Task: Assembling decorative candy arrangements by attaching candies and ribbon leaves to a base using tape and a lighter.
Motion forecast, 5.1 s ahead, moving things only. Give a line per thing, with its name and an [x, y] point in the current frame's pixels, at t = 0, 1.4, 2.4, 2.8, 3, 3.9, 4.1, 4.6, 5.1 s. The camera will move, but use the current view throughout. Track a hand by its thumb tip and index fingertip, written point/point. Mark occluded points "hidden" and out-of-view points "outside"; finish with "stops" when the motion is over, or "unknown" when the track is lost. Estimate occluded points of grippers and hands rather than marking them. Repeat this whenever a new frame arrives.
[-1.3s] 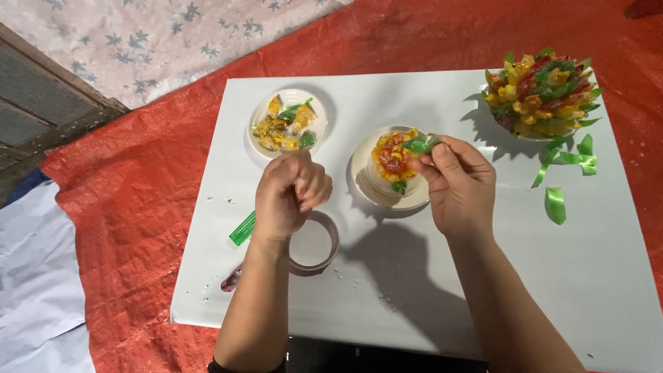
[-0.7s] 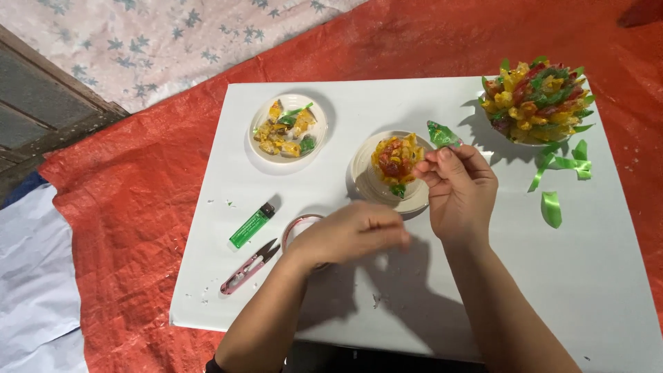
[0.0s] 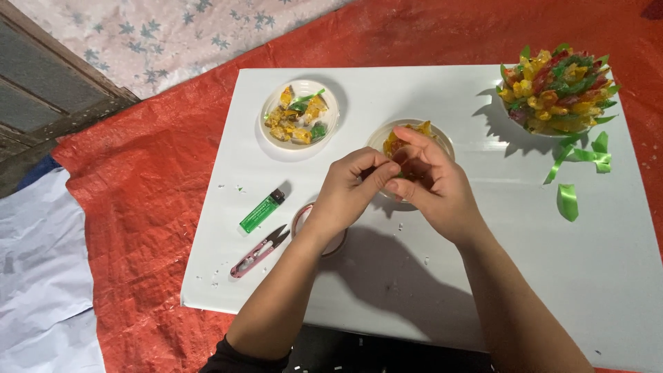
green wrapped candy: hidden [434, 182] [440, 180] [451, 167] [448, 173] hidden hidden hidden hidden
roll of white double-sided tape: [318, 229] [382, 171] [418, 134] [439, 116] [432, 123] [385, 148] stops
pink thread snips: [260, 252] [260, 252] [277, 247] [365, 169] [392, 189] [401, 186] [403, 185] [405, 187] [410, 187]
left hand: [399, 164]/[394, 180] [368, 172]/[379, 173] [280, 246]/[288, 217] [345, 137]/[372, 123] [369, 150]/[396, 200] [400, 191]/[411, 208] [399, 192]/[409, 210] stops
right hand: [388, 186]/[397, 132] [399, 178]/[389, 173] [444, 157]/[428, 161] [458, 148]/[444, 151] [452, 150]/[436, 157] [406, 175]/[398, 181] stops

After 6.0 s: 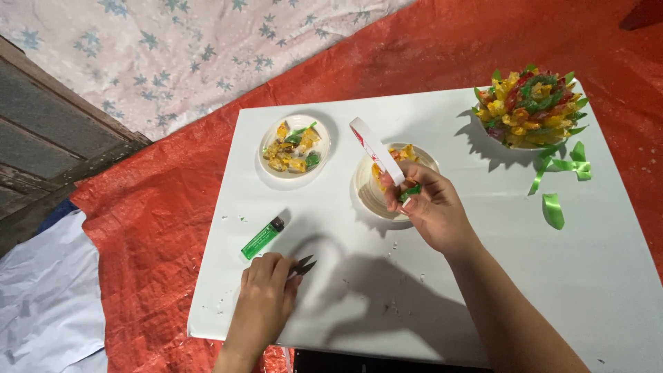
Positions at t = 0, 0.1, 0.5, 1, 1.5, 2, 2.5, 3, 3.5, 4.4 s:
green wrapped candy: [410, 192] [408, 194] [409, 196] [405, 188] [401, 179] [397, 172] [366, 177] [390, 160] [389, 159] [395, 164]
roll of white double-sided tape: [377, 152] [373, 156] [369, 158] [469, 107] [470, 157] [466, 153] stops
pink thread snips: [293, 270] [265, 276] stops
left hand: [298, 282]/[296, 267] [306, 269]/[306, 254] [388, 217]/[401, 207] [331, 151]/[328, 150] [310, 155]/[315, 150] [354, 174]/[357, 154] [363, 176]/[342, 142] [366, 186]/[373, 167] [372, 186]/[383, 171] [375, 189]/[388, 175]
right hand: [403, 198]/[416, 200] [396, 206]/[400, 198] [388, 214]/[384, 192] [478, 136]/[466, 137] [476, 167]/[476, 147] [386, 186]/[383, 162] [386, 187]/[376, 192] [400, 173]/[392, 172] [398, 175]/[390, 173] [394, 176]/[393, 180]

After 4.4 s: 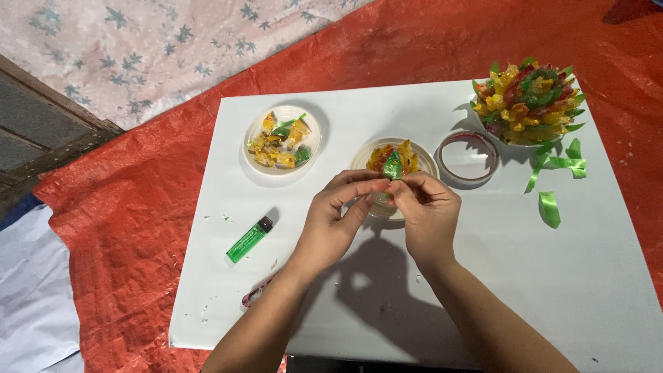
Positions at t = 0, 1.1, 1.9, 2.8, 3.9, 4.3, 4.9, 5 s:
green wrapped candy: [393, 167] [371, 173] [385, 169] [389, 174] [384, 178] [379, 180] [419, 151] [425, 149]
left hand: [371, 195]/[386, 180] [367, 187]/[365, 188] [383, 199]/[383, 189] [375, 190]/[376, 189] [372, 195]/[373, 193] [363, 195]/[367, 193] [421, 288]/[414, 289] [412, 284]/[421, 283]
right hand: [391, 180]/[389, 183] [380, 192]/[373, 189] [392, 189]/[391, 185] [390, 192]/[390, 192] [384, 195]/[384, 195] [383, 197]/[381, 194] [425, 172]/[420, 171] [437, 168]/[433, 168]

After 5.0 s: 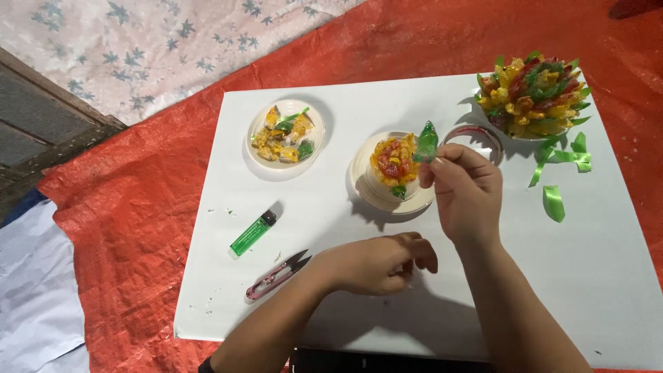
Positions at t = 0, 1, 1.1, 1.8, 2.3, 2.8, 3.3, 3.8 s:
green wrapped candy: [426, 142] [383, 202] [373, 188] [374, 191] [381, 195] hidden hidden hidden
left hand: [413, 277]/[421, 276] [384, 211]/[385, 192] [374, 196]/[372, 178] [367, 196]/[371, 189] [376, 196]/[377, 196] [377, 193]/[377, 194] [377, 195]/[376, 195] [380, 190]/[377, 195]
right hand: [438, 161]/[433, 161] [396, 199]/[383, 198] [405, 187]/[390, 187] [384, 202]/[439, 118] [387, 197]/[420, 131] [385, 195]/[413, 139] stops

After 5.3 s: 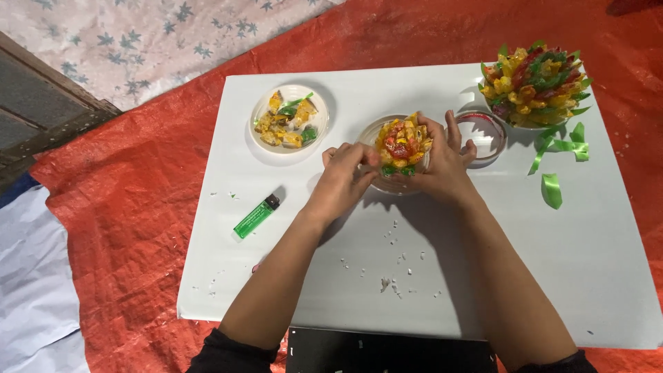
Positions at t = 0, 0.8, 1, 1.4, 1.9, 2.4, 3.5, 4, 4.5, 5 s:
small yellow and red candy arrangement on white base: [403, 145] [392, 145] [390, 145] [388, 145] [384, 146] [386, 144] [387, 149] [387, 148] stops
left hand: [376, 178]/[375, 165] [379, 180]/[366, 131] [380, 179]/[358, 128] [383, 177]/[363, 134] [376, 180]/[361, 137] [363, 169]/[351, 127] [390, 189]/[364, 134] [391, 185]/[365, 134] [360, 182]/[343, 117] [277, 132]/[271, 97]
right hand: [389, 180]/[419, 123] [396, 182]/[419, 113] [401, 173]/[428, 112] [402, 174]/[418, 112] [400, 173]/[413, 112] [400, 174]/[409, 118] [397, 174]/[405, 145] [391, 175]/[402, 133] [402, 177]/[413, 122] [421, 151]/[423, 127]

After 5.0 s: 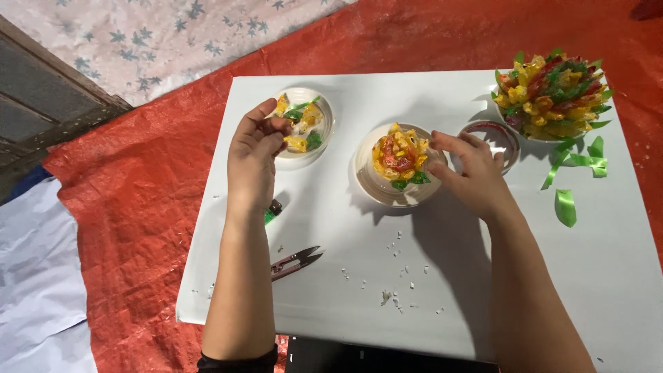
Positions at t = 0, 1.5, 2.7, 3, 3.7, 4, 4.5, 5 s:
roll of white double-sided tape: [490, 146] [537, 156] [514, 195] [492, 194] [406, 208] [372, 224] [326, 236] [326, 226]
left hand: [279, 140]/[274, 104] outside/[518, 298] [434, 273]/[405, 221] [369, 317]/[329, 265] [392, 262]/[346, 202] [352, 349]/[336, 276] [254, 352]/[270, 296] [314, 360]/[322, 279]
right hand: [428, 164]/[431, 138] [523, 194]/[532, 155] [518, 233]/[524, 194] [496, 230]/[499, 192] [418, 247]/[401, 226] [384, 258]/[366, 246] [343, 268]/[320, 260] [339, 258]/[318, 249]

